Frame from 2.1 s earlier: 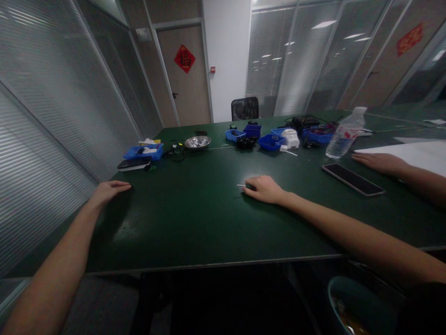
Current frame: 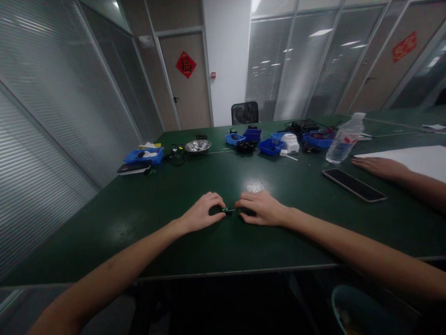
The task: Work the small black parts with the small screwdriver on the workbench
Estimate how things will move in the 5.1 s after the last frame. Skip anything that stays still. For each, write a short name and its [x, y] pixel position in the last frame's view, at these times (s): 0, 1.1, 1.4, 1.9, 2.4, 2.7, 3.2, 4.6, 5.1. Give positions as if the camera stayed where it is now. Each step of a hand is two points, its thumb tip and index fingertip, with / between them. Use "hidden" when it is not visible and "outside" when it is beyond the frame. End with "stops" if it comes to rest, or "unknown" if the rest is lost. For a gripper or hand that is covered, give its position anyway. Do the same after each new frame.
small screwdriver with dark handle: [243, 211] [245, 193] stops
small black plastic part: [220, 210] [221, 211] [223, 213] [226, 214] [226, 214] [223, 212] [224, 212] [111, 193] [117, 193]
left hand: [225, 215]/[225, 212] [225, 216]/[226, 212] [228, 221]/[224, 215] [227, 223]/[227, 196] [228, 222]/[230, 201] [228, 211]/[230, 212] [228, 208]/[229, 213] [118, 194]/[113, 192] [108, 193]/[110, 191]
right hand: [243, 215]/[237, 209] [242, 197]/[240, 192] stops

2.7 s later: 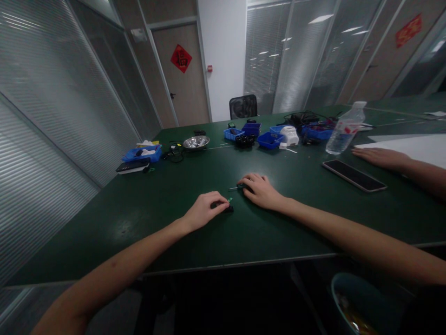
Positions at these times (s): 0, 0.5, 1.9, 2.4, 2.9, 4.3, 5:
small black plastic part: [223, 207] [224, 207] [111, 192] [117, 191] stops
left hand: [228, 206]/[230, 207] [228, 203]/[229, 208] [118, 193]/[113, 191] [108, 193]/[110, 190] [110, 192]/[106, 197] [107, 191]/[106, 191] [116, 186]/[114, 184]

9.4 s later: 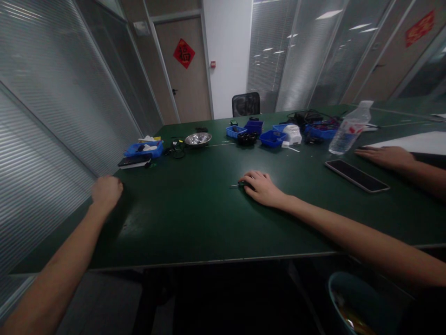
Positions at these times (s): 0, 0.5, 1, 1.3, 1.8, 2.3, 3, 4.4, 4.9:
small screwdriver with dark handle: [243, 184] [243, 185] [243, 184] [243, 184] [243, 185] [243, 184] [243, 184] [244, 198] [245, 198]
right hand: [245, 187]/[239, 183] [245, 187]/[239, 183] [245, 187]/[239, 183] [246, 187]/[239, 183] [246, 187]/[239, 183] [245, 187]/[240, 183] [246, 187]/[239, 183] [241, 200]/[237, 196] [241, 202]/[238, 197]

